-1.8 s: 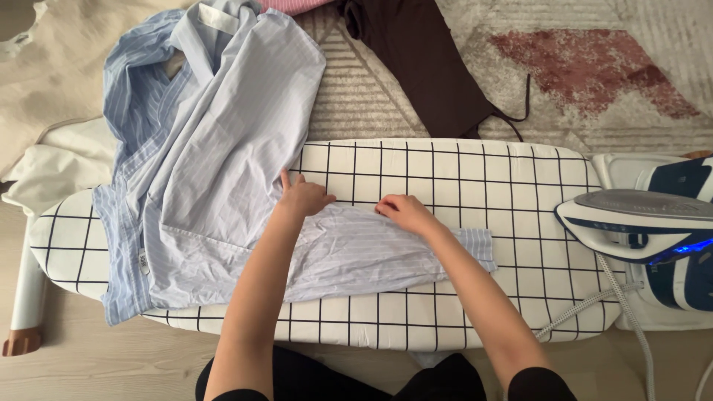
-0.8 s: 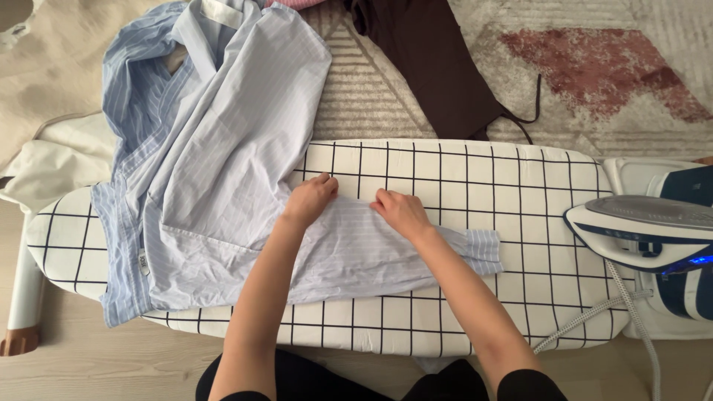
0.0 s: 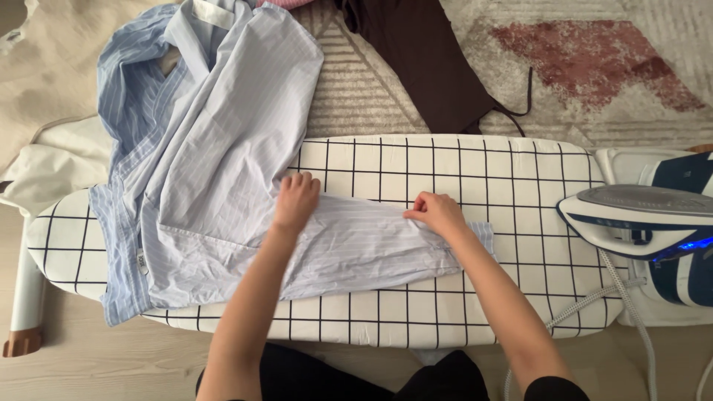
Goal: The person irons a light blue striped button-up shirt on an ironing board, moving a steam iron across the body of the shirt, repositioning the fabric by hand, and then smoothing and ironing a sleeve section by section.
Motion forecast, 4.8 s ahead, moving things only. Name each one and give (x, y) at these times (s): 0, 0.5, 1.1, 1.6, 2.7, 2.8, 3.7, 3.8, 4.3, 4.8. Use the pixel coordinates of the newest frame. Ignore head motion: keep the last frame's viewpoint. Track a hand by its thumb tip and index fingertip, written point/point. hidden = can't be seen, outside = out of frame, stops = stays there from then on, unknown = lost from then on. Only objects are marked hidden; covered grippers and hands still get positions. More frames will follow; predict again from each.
light blue striped shirt: (225, 182) (223, 178) (222, 181) (220, 183) (220, 182) (224, 180) (234, 179) (237, 179) (239, 179) (245, 181)
left hand: (312, 193)/(314, 186) (401, 231)/(399, 206) (411, 242)/(394, 205) (397, 230)/(395, 205) (386, 278)/(390, 262) (370, 298)/(377, 281) (334, 297)/(349, 275) (311, 304)/(324, 279) (304, 291)/(309, 288) (269, 297)/(278, 290)
right hand: (403, 216)/(418, 213) (423, 221)/(428, 215) (439, 224)/(457, 218) (400, 281)/(394, 271) (394, 223)/(380, 215) (377, 215)/(361, 209) (348, 236)/(337, 207) (346, 235)/(335, 206) (308, 228)/(303, 197) (298, 244)/(295, 205)

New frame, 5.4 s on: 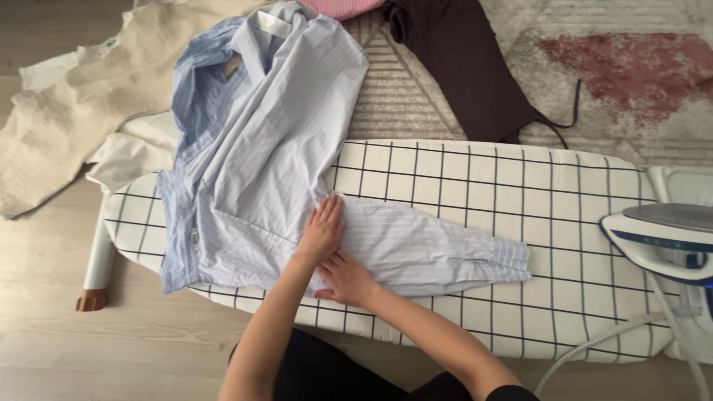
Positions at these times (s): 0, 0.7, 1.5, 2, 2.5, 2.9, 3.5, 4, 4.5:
light blue striped shirt: (275, 182) (271, 181) (269, 177) (262, 180) (267, 184) (266, 185) (268, 184) (268, 184) (254, 177)
blue and white steam iron: (671, 242) (671, 242) (671, 242) (671, 242) (567, 170) (411, 232) (362, 222) (342, 230) (308, 288)
left hand: (340, 226)/(338, 200) (374, 226)/(376, 202) (327, 196)/(329, 189) (323, 193)/(323, 189) (333, 203)/(331, 199) (333, 198)/(331, 195) (319, 194)/(322, 194) (309, 216)/(315, 199) (270, 266)/(265, 238)
right hand: (314, 297)/(315, 259) (402, 224)/(396, 206) (460, 256)/(478, 227) (656, 258)/(684, 253) (590, 192)/(603, 184) (428, 230)/(453, 228) (373, 223)/(404, 219) (342, 217)/(371, 211) (330, 244)/(359, 235)

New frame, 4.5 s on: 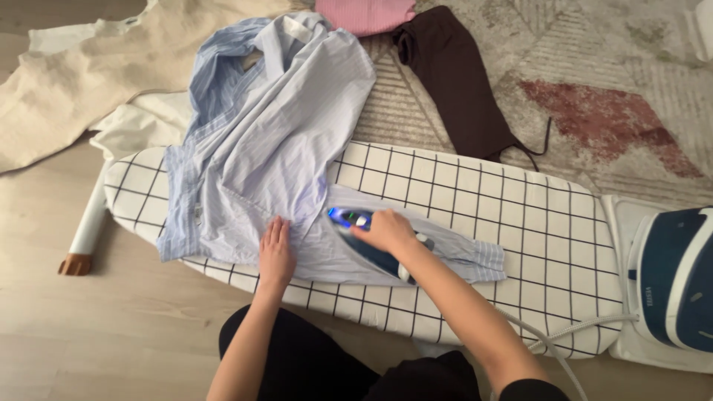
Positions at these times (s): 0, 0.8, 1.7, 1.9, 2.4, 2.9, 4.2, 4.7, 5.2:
light blue striped shirt: (284, 162) (284, 152) (286, 150) (288, 148) (290, 150) (298, 151) stops
blue and white steam iron: (377, 243) (340, 263) (348, 251) (376, 210) (348, 261) (385, 209) (433, 256) (467, 220) (452, 257)
left hand: (283, 248)/(284, 221) (255, 242)/(232, 245) (249, 241)/(235, 243) (250, 241)/(237, 243) (253, 243)/(239, 244) (258, 246)/(243, 244) (259, 242)/(243, 243) stops
right hand: (352, 232)/(377, 229) (325, 261)/(351, 252) (327, 245)/(351, 241) (362, 191)/(385, 192) (325, 262)/(348, 256) (366, 192)/(392, 192) (405, 262)/(425, 257) (441, 199)/(466, 207) (423, 255)/(444, 253)

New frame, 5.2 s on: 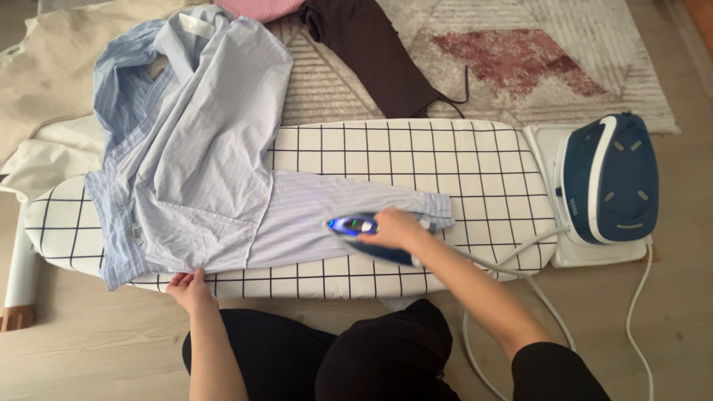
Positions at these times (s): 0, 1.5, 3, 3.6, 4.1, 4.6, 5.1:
light blue striped shirt: (215, 165) (204, 178) (215, 175) (218, 175) (213, 175) (213, 178) (207, 177)
blue and white steam iron: (379, 237) (339, 231) (326, 202) (324, 196) (360, 195) (408, 164) (473, 161)
left hand: (199, 268)/(182, 272) (239, 250)/(232, 229) (182, 262)/(195, 260) (184, 262)/(198, 259) (182, 263)/(195, 260) (180, 267)/(193, 264) (177, 265)/(187, 264)
right hand: (359, 241)/(380, 233) (331, 250)/(347, 229) (308, 205)/(330, 193) (302, 188)/(327, 182) (342, 196)/(360, 185) (394, 143)/(414, 141) (492, 170)/(499, 163)

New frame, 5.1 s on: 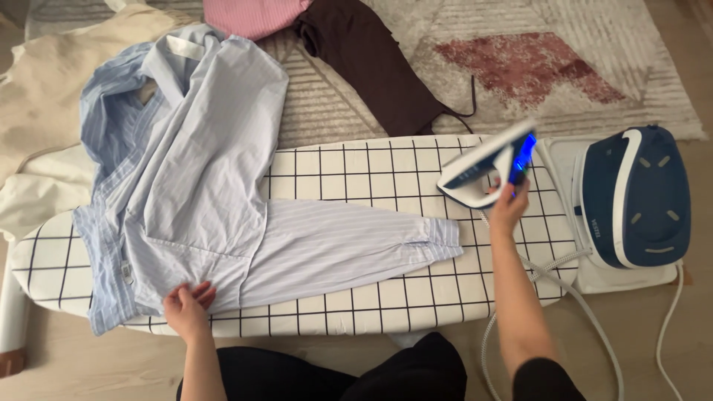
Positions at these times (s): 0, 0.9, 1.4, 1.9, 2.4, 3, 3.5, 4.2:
light blue striped shirt: (209, 194) (205, 200) outside (53, 396) (210, 345) (214, 307) (214, 309) (218, 316)
blue and white steam iron: (488, 169) (540, 208) (540, 208) (540, 208) (540, 208) (540, 208) (540, 208) (449, 219)
left hand: (182, 287)/(192, 284) (146, 298)/(150, 288) unknown
right hand: (509, 180)/(516, 172) (468, 229)/(463, 221) (459, 198)/(453, 190) (485, 216)/(483, 208) (484, 260)/(491, 259) (468, 248)/(481, 239) (467, 234)/(478, 231) (451, 221)/(462, 193)

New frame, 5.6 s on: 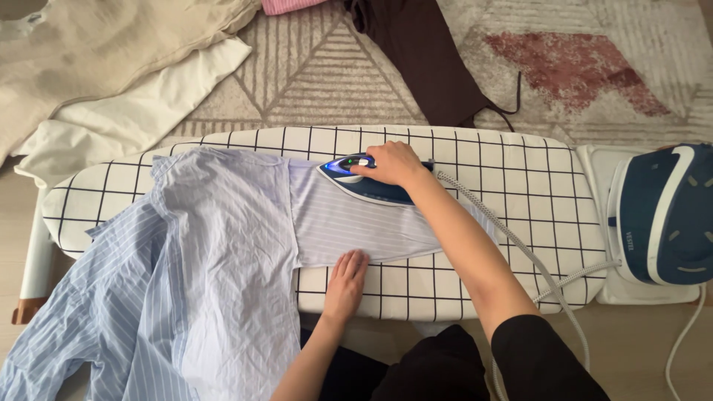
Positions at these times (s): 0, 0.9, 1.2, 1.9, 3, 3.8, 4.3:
blue and white steam iron: (373, 179) (368, 174) (354, 214) (342, 178) (353, 201) (370, 163) (402, 240)
left hand: (359, 276)/(366, 254) (322, 275)/(309, 258) (296, 281)/(295, 256) (297, 268)/(293, 263) (294, 268)/(291, 266) (292, 272)/(291, 267) (286, 272)/(285, 268)
right hand: (351, 174)/(373, 164) (343, 162)/(367, 153) (335, 220)/(354, 204) (315, 162)/(339, 158) (325, 192)/(349, 184) (343, 154)/(364, 147) (376, 251)/(395, 232)

